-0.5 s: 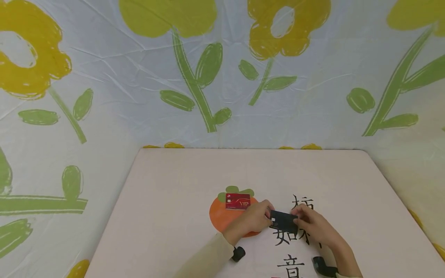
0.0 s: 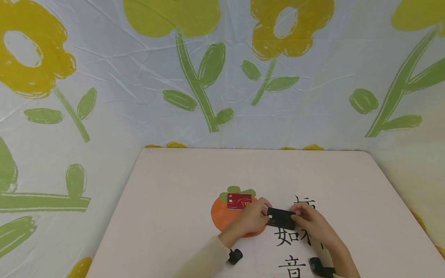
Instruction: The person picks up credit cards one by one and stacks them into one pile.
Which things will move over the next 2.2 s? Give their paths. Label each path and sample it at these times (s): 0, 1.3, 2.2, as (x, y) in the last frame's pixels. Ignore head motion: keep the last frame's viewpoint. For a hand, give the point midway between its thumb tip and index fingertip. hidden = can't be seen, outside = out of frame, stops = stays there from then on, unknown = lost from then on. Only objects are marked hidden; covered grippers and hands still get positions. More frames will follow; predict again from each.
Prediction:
black credit card: (281, 219) (239, 198) (239, 200)
left hand: (278, 213) (236, 194) (236, 196)
right hand: (298, 214) (256, 191) (256, 195)

